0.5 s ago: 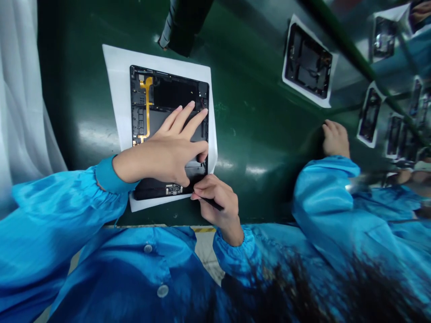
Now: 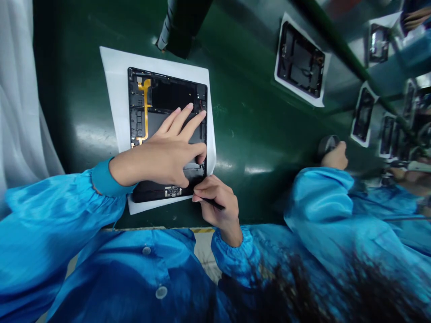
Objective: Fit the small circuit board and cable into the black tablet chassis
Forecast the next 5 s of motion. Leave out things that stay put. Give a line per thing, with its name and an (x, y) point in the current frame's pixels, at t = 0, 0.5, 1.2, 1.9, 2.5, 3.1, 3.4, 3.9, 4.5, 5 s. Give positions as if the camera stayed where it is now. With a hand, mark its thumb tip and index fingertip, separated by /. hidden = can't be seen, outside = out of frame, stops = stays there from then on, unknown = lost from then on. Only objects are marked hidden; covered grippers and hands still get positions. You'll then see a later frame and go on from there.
thin black pry tool: (212, 203) (216, 196) (214, 199) (213, 199) (213, 198) (215, 196) (219, 191) (224, 187) (221, 189) (222, 195)
left hand: (190, 178)/(194, 160) (191, 178)/(196, 158) (193, 176)/(194, 158) (197, 182)/(192, 161) (188, 178)/(191, 162) (178, 175)/(191, 164) (176, 174)/(190, 164) (112, 191)/(126, 183) (127, 195)/(140, 190) (125, 200)/(130, 199)
right hand: (194, 193)/(194, 199) (197, 189)/(198, 195) (196, 194)/(198, 196) (194, 194)/(197, 197) (194, 194)/(197, 195) (197, 188)/(200, 192) (200, 182)/(205, 186) (207, 179)/(210, 180) (205, 182)/(206, 183) (205, 186)/(207, 186)

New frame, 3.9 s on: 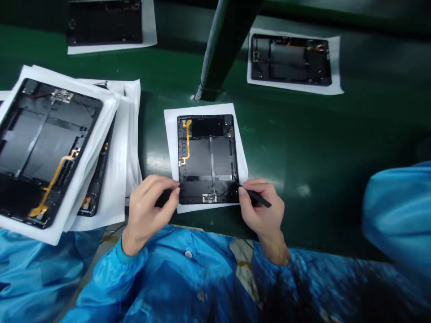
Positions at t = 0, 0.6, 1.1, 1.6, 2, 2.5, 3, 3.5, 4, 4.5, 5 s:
thin black pry tool: (256, 197) (253, 198) (255, 204) (252, 204) (253, 205) (212, 212) (193, 206) (196, 208) stops
left hand: (179, 190)/(186, 185) (183, 196)/(191, 193) (180, 200)/(183, 200) (178, 199)/(181, 198) (177, 200)/(183, 199) (178, 200)/(182, 202) (174, 195)/(177, 198) (181, 201)/(183, 201) stops
right hand: (240, 190)/(242, 190) (239, 193)/(239, 193) (239, 196)/(239, 195) (237, 195)/(238, 195) (236, 197)/(236, 196) (214, 204)/(198, 200) (186, 200)/(180, 200) (189, 203)/(182, 203) (193, 203)/(183, 203) (194, 201)/(185, 198) (192, 203)/(184, 198)

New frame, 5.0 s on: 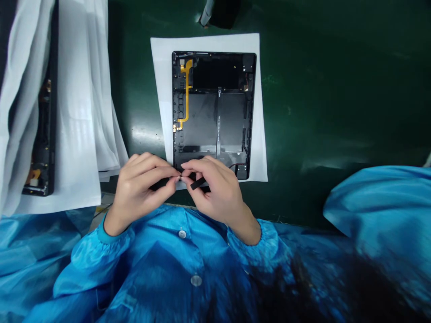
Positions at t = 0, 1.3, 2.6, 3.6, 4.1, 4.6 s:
right hand: (190, 176)/(179, 169) (189, 178)/(182, 170) (188, 180)/(183, 184) stops

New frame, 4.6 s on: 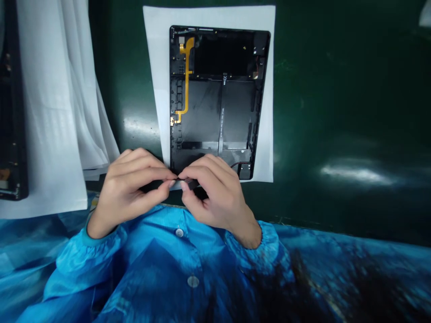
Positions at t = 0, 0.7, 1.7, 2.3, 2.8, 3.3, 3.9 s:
black tablet chassis: (217, 103) (217, 104) (207, 105) (198, 106) (196, 107) (198, 107) (199, 104)
thin black pry tool: (193, 185) (194, 185) (193, 179) (185, 176) stops
left hand: (175, 179)/(176, 181) (174, 181)/(176, 182) (151, 161)/(153, 168) (146, 164)/(151, 171) (142, 164)/(151, 169) (147, 164)/(153, 169) (158, 168)/(164, 163)
right hand: (185, 182)/(180, 182) (185, 180)/(180, 184) (183, 175)/(176, 178) (173, 172)/(169, 177) (171, 173)/(169, 177) stops

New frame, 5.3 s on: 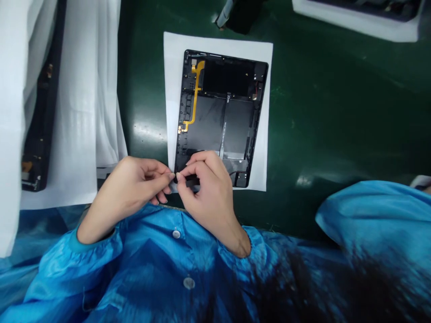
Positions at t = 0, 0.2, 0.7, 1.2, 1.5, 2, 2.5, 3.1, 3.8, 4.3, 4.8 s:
black tablet chassis: (220, 118) (220, 117) (220, 117) (223, 118) (226, 120) (228, 118) (227, 120) (228, 120) (231, 124) (232, 122) (226, 119)
thin black pry tool: (193, 182) (192, 182) (194, 183) (247, 206) (241, 197) (235, 194) (235, 194) (233, 193) (240, 195) (260, 193) (227, 212)
left hand: (173, 179)/(174, 185) (173, 179)/(174, 183) (169, 177)/(174, 182) (173, 177)/(175, 182) (173, 177)/(174, 180) (180, 178)/(176, 180) (181, 177)/(175, 180) (184, 177)/(177, 180) (175, 169)/(166, 171) (169, 181)/(173, 182) (176, 186)/(190, 178)
right hand: (183, 177)/(181, 180) (184, 176)/(182, 179) (186, 176)/(183, 178) (220, 192)/(219, 197) (221, 187)/(219, 192) (217, 185)/(216, 189) (216, 184)/(215, 188) (214, 184)/(215, 188) (223, 185)/(220, 192) (257, 189)/(232, 185) (207, 196)/(199, 191)

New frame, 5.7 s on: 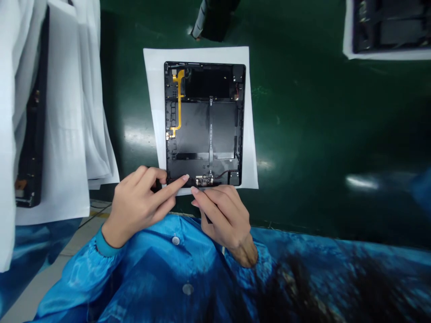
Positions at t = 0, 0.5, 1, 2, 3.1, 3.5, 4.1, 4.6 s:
thin black pry tool: (208, 218) (212, 216) (218, 209) (221, 205) (221, 198) stops
right hand: (198, 199)/(188, 192) (200, 199)/(193, 189) (203, 196)/(196, 185) (209, 193)/(199, 185) (207, 190)/(197, 181) (208, 190)/(199, 183) stops

